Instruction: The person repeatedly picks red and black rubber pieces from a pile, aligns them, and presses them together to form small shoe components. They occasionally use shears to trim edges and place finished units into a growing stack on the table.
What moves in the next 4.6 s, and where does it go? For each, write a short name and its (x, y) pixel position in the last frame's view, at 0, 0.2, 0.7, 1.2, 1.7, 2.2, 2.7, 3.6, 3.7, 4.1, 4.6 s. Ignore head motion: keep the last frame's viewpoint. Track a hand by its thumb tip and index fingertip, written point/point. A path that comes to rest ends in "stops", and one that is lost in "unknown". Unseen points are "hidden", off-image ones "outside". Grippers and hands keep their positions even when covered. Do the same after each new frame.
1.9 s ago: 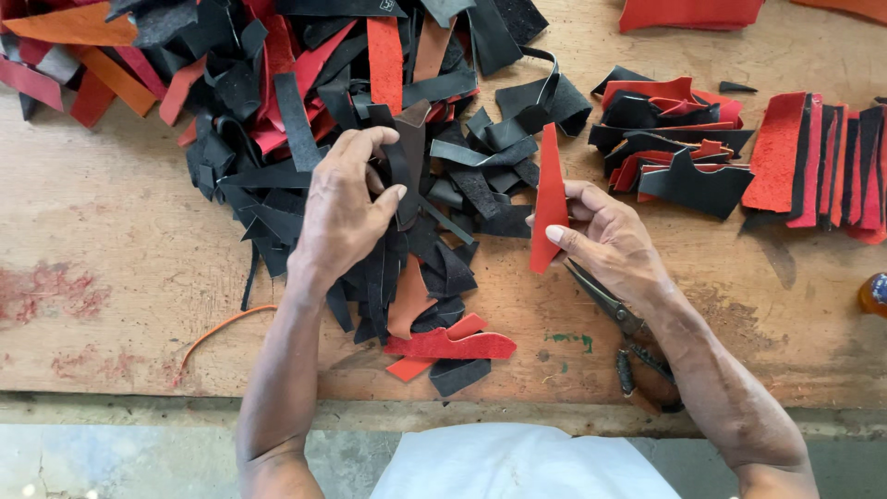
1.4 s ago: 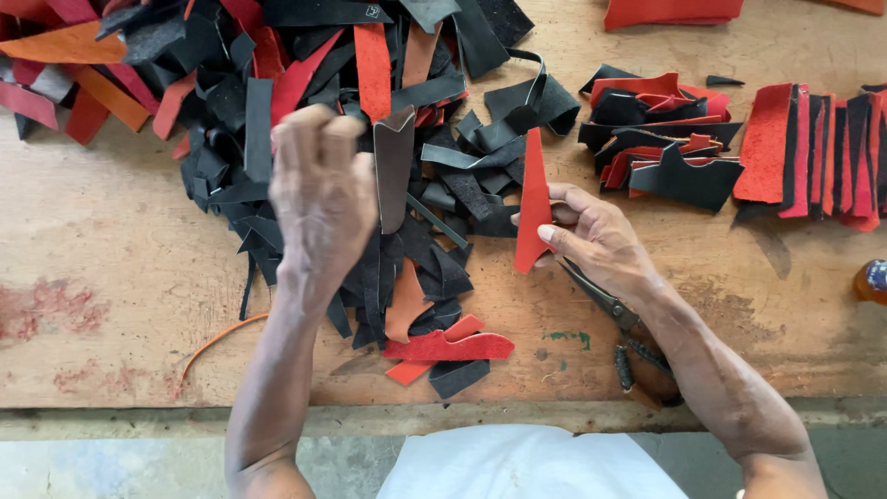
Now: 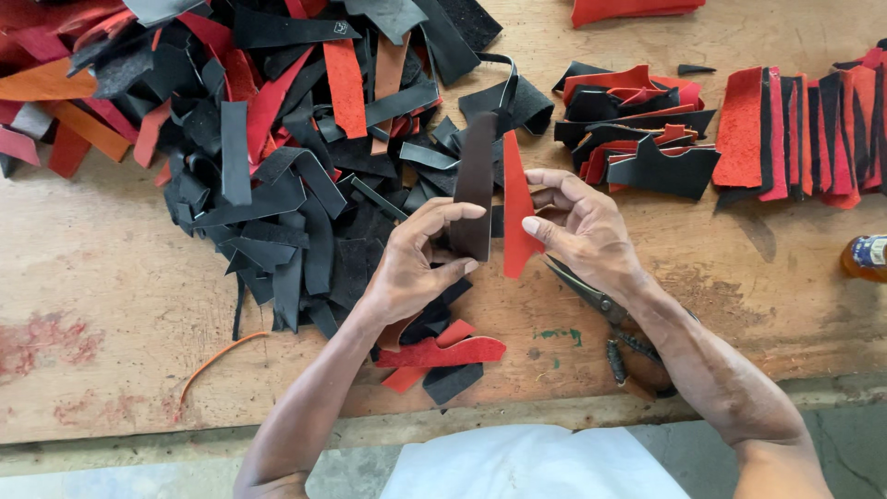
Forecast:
red tapered piece: (517, 205) (520, 193) (514, 198) (510, 201) (479, 302) (554, 316) (851, 238) (752, 242) (728, 221) (752, 198) hidden
dark brown piece: (474, 187) (466, 183) (473, 191) (475, 190) (525, 224) (520, 275) (552, 286) (643, 252) (641, 233) (641, 193) (630, 196)
left hand: (472, 267)/(480, 216) (471, 260)/(479, 212) (469, 264)/(481, 212) (470, 266)/(482, 208) (474, 283)/(506, 242) (490, 293)/(515, 257) (533, 281)/(548, 265) (607, 246)/(610, 220) (596, 237)/(600, 212) (598, 213)/(600, 180) (606, 226)/(599, 182)
right hand: (525, 226)/(521, 176) (524, 226)/(519, 175) (522, 231)/(512, 178) (520, 231)/(513, 177) (520, 275)/(504, 262) (551, 287)/(536, 279) (700, 242)/(698, 233) (659, 263)/(645, 229) (658, 251)/(652, 216) (662, 200)/(675, 174) (633, 219)/(653, 176)

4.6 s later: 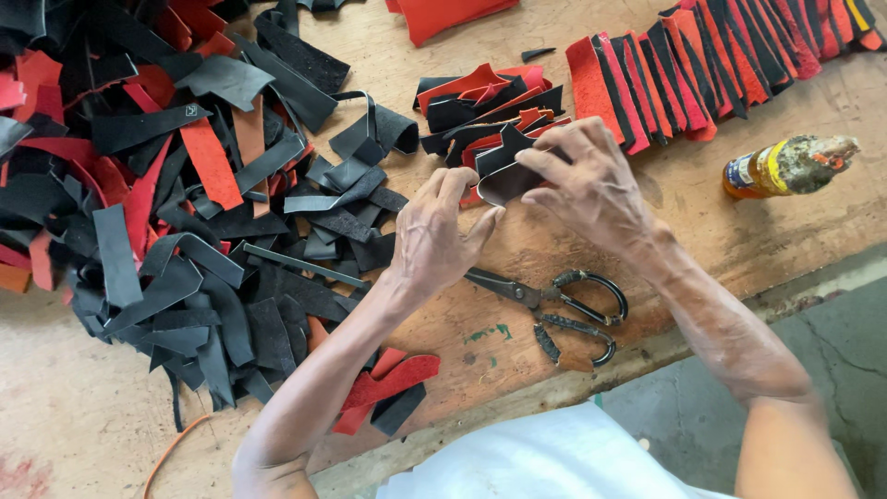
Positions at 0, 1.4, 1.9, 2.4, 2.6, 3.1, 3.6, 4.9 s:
dark brown piece: (513, 180) (525, 178) (522, 211) (493, 253) (494, 257) (453, 228) (469, 244) (501, 229)
left hand: (499, 215)/(475, 178) (454, 186)/(456, 172) (474, 201)/(467, 179) (463, 216)/(467, 183) (461, 212)/(466, 193) (434, 211)/(421, 192) (447, 235)/(437, 223) (427, 234)/(433, 190)
right hand: (526, 199)/(525, 156) (533, 186)/(535, 167) (525, 230)/(512, 186) (475, 234)/(488, 204) (474, 231)/(490, 206) (463, 249)/(451, 211) (475, 258)/(471, 242) (526, 240)/(518, 234)

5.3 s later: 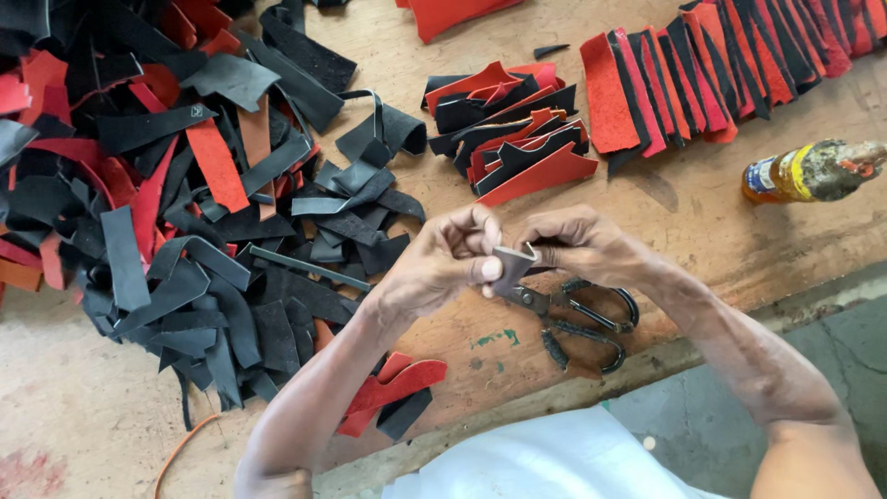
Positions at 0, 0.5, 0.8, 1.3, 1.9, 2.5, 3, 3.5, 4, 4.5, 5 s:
dark brown piece: (514, 265) (515, 199) (518, 189) (497, 198) (521, 178) stops
black curled piece: (387, 252) (387, 252) (387, 252) (387, 252) (375, 295) (359, 322) (358, 265) (278, 271) (268, 266) (266, 261) (264, 276)
red wavy piece: (395, 385) (395, 385) (395, 385) (395, 385) (395, 385) (395, 385) (395, 385) (371, 376) (387, 359) (394, 349) (394, 349)
tan curved piece: (323, 335) (323, 335) (323, 335) (323, 335) (323, 335) (323, 335) (323, 335) (323, 335) (323, 335) (323, 335) (262, 354)
thin black strip: (310, 269) (310, 269) (310, 269) (310, 269) (261, 267) (284, 245) (251, 289) stops
left hand: (492, 269)/(497, 247) (448, 221)/(446, 201) (343, 241)/(334, 228) (271, 284)/(256, 277) (367, 325)/(344, 278) (335, 293)/(316, 308) (337, 309)/(332, 282) (275, 285)/(243, 259) (267, 290)/(209, 252) (272, 293)/(215, 253) (249, 299)/(216, 263)
right hand: (529, 260)/(522, 258) (548, 192)/(543, 177) (544, 186)/(543, 150) (485, 220)/(479, 187) (389, 310)/(369, 274) (386, 344)/(369, 332) (389, 293)/(381, 287) (397, 370)/(379, 346) (355, 350)/(374, 320) (344, 320)/(355, 300) (360, 312)/(365, 299)

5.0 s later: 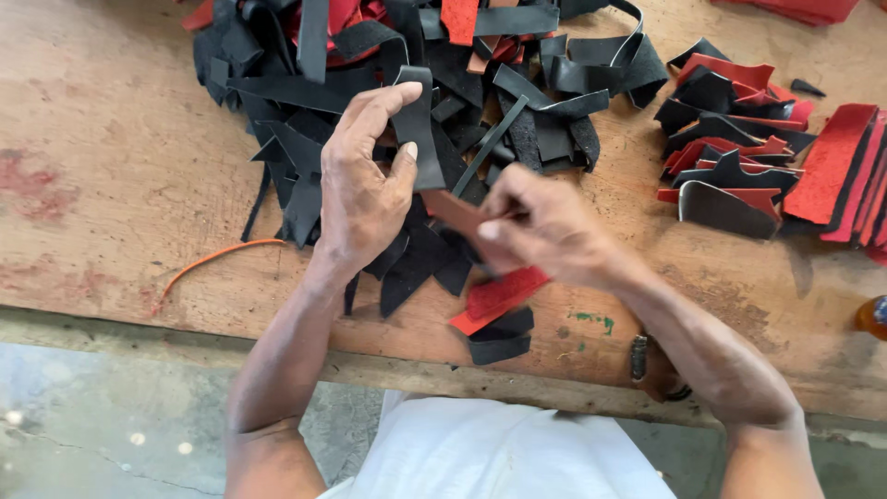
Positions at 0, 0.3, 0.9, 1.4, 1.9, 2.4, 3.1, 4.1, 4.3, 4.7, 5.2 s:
black curled piece: (417, 130) (415, 107) (443, 140) (387, 99) (473, 157) (498, 172) (518, 185) (596, 265) (626, 237) (670, 233) (693, 274)
red rectangular strip: (485, 313) (485, 313) (485, 313) (485, 313) (509, 312) (574, 224) (557, 185) (690, 182) (682, 228) (692, 218) (646, 251)
red wavy piece: (507, 288) (507, 288) (538, 262) (615, 219) (562, 190) stops
tan curved piece: (471, 229) (533, 154) (556, 128) stops
left hand: (407, 146)/(415, 86) (408, 136)/(413, 74) (438, 168)/(445, 96) (395, 125)/(364, 54) (472, 176)/(479, 117) (493, 199)/(512, 144) (502, 216)/(521, 133) (559, 241)/(639, 220) (586, 227)/(649, 164) (622, 233)/(643, 195) (648, 280)/(657, 253)
right hand: (488, 230)/(500, 220) (552, 173)/(546, 138) (553, 283)/(540, 238) (600, 222)/(580, 208) (539, 300)/(537, 283) (562, 202)/(559, 161) (538, 209)/(555, 142) (660, 194)/(673, 166) (637, 224)/(643, 192) (654, 250)/(680, 239) (697, 271)/(721, 271)

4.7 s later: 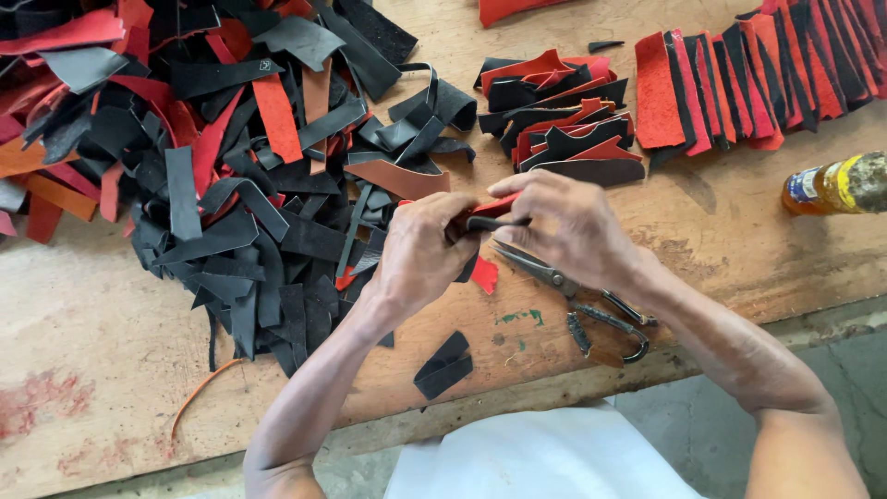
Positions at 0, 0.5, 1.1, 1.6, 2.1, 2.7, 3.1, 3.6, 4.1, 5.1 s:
dark brown piece: (593, 171) (593, 171) (593, 171) (593, 171) (593, 171) (593, 171) (593, 171) (578, 152) (576, 190) (567, 176)
black curled piece: (492, 223) (540, 243) (588, 191) (588, 189) (601, 194) (590, 222) (586, 222) (581, 212) (579, 230) (602, 212)
red rectangular strip: (496, 205) (494, 243) (575, 178) (574, 172) (574, 187) (574, 187) (571, 197) (556, 197) (557, 225) (581, 190)
left hand: (481, 237)/(477, 201) (519, 263)/(515, 239) (560, 191)/(556, 179) (554, 214)/(559, 175) (558, 236)/(558, 174) (558, 245)/(560, 177) (537, 222)/(556, 169) (515, 213)/(539, 156) (516, 201)/(518, 179) (547, 217)/(556, 187)
right hand: (500, 239)/(515, 221) (566, 235)/(586, 225) (614, 186)/(630, 172) (609, 196)/(619, 171) (602, 216)/(625, 169) (595, 221)/(606, 170) (602, 211)/(607, 192) (581, 220)/(593, 187) (592, 228)/(585, 205) (606, 217)/(595, 177)

